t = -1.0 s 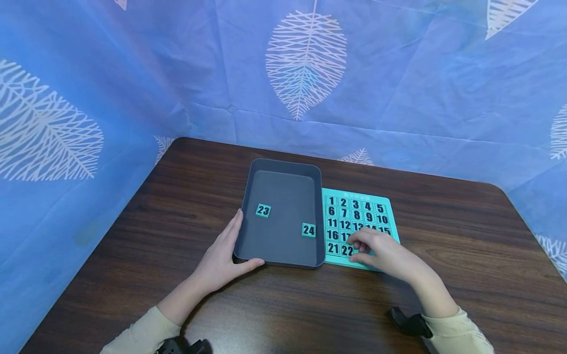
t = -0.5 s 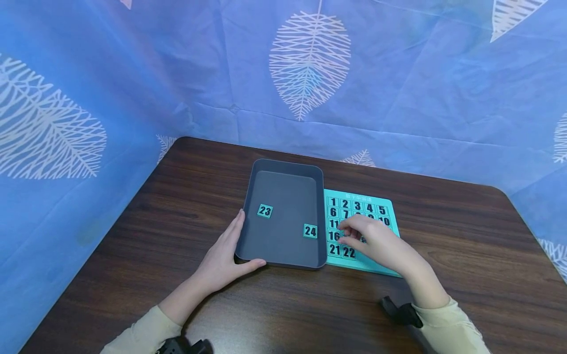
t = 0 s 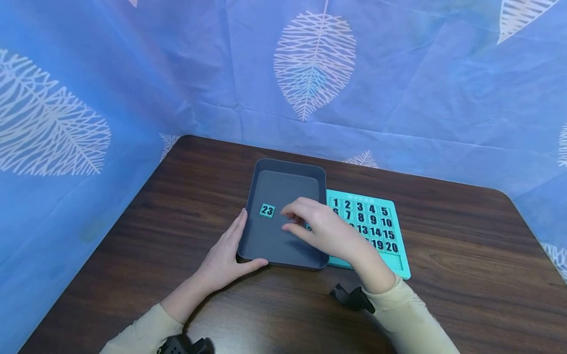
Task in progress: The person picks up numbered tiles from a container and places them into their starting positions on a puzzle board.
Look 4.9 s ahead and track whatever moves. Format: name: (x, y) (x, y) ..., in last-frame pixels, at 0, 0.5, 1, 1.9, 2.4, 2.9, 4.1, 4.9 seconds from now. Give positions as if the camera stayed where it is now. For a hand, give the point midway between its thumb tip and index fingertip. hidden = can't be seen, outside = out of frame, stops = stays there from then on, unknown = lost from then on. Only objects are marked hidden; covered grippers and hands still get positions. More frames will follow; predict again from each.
turquoise number 23 tile: (268, 210) (266, 210) (267, 209) (303, 210) (355, 229) (368, 252) stops
right hand: (290, 224) (271, 209) (272, 210) (308, 212) (359, 230) (373, 255) (372, 258) (321, 231)

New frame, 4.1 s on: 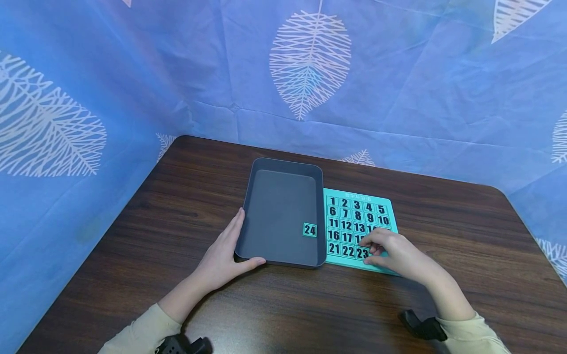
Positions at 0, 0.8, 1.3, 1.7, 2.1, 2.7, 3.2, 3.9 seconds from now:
turquoise number 24 tile: (309, 230) (309, 230) (310, 230) (309, 230) (308, 229) (337, 224) (374, 246) hidden
right hand: (368, 255) (318, 230) (306, 232) (307, 231) (306, 229) (335, 225) (374, 245) unknown

